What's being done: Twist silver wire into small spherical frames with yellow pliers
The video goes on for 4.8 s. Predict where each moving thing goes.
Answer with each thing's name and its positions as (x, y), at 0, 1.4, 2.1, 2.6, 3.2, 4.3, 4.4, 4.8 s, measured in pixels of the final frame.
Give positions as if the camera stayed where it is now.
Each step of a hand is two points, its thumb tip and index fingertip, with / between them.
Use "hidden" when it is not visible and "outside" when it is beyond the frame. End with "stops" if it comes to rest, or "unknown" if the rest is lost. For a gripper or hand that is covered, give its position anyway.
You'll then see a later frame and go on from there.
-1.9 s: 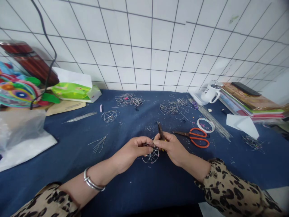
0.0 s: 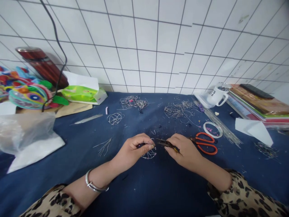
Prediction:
yellow-handled pliers: (167, 143) (164, 148) stops
right hand: (167, 148)/(166, 148) (168, 150)/(170, 149) (166, 152)/(169, 153) stops

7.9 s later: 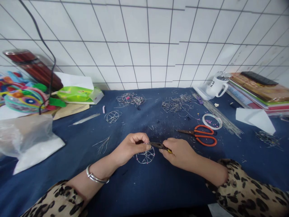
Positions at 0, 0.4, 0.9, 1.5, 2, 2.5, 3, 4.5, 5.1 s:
yellow-handled pliers: (162, 146) (161, 146) (160, 147) (160, 147) (160, 147) (160, 148) (160, 146) (167, 135) (166, 130)
round silver wire frame: (145, 154) (145, 154) (144, 154) (145, 154) (144, 155) (143, 156) (144, 155) (143, 143) (139, 134)
left hand: (151, 146)/(147, 147) (150, 147)/(147, 149) (150, 147)/(147, 149) (150, 147)/(148, 149) (150, 147)/(148, 149) (150, 149)/(147, 151) (150, 148)/(148, 148) (147, 137)/(147, 131) (140, 127)/(140, 122)
right hand: (162, 150)/(167, 152) (164, 149)/(167, 149) (164, 149)/(166, 149) (165, 150)/(167, 150) (165, 150)/(167, 150) (165, 151)/(167, 151) (164, 149)/(167, 150) (167, 138)/(170, 135) (166, 131)/(171, 129)

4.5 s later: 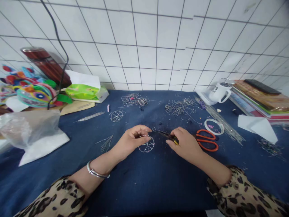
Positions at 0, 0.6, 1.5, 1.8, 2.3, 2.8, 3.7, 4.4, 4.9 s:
yellow-handled pliers: (169, 137) (169, 132) (159, 127) (160, 129) (163, 130) (167, 126) (159, 124) (160, 127) (161, 131)
round silver wire frame: (146, 143) (142, 134) (142, 132) (142, 132) (138, 128) (137, 127) (137, 128) (141, 131) (145, 135)
left hand: (150, 138)/(150, 132) (144, 128)/(144, 123) (144, 126)/(144, 124) (144, 126)/(144, 124) (139, 122)/(139, 120) (138, 121)/(138, 119) (138, 122)/(139, 120) (143, 126)/(143, 124) (146, 130)/(147, 126)
right hand: (169, 141)/(172, 138) (168, 134)/(173, 131) (163, 128)/(165, 127) (162, 130)/(169, 133) (158, 123)/(159, 131) (162, 123)/(166, 129) (159, 123)/(164, 130) (163, 130)/(167, 136) (164, 133)/(166, 139)

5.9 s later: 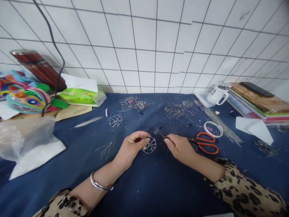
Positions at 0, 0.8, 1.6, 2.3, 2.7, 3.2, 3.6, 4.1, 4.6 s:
yellow-handled pliers: (165, 137) (162, 139) (160, 140) (160, 140) (160, 140) (161, 140) (161, 140) (162, 140) (163, 142)
short bent silver wire piece: (156, 131) (154, 134) (151, 137) (151, 138) (151, 137) (153, 136) (153, 136) (153, 136) hidden
left hand: (150, 139)/(150, 136) (152, 142)/(151, 141) (151, 142)/(149, 142) (150, 142)/(149, 142) (151, 143)/(150, 142) (153, 142)/(153, 141) stops
right hand: (167, 140)/(167, 144) (166, 142)/(168, 145) (164, 144)/(166, 144) (164, 146)/(168, 145) (165, 144)/(167, 145) (165, 144)/(167, 145) (165, 143)/(167, 145) (166, 143)/(167, 145) (165, 146)/(166, 145)

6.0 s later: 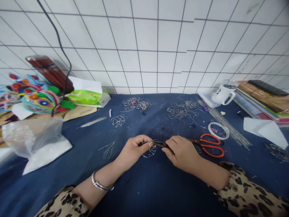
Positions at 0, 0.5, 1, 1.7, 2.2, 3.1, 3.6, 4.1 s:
left hand: (153, 144)/(153, 143) (153, 144)/(153, 144) (153, 145)/(152, 145) (153, 144)/(153, 144) (152, 144)/(152, 146) (152, 145)/(152, 147) stops

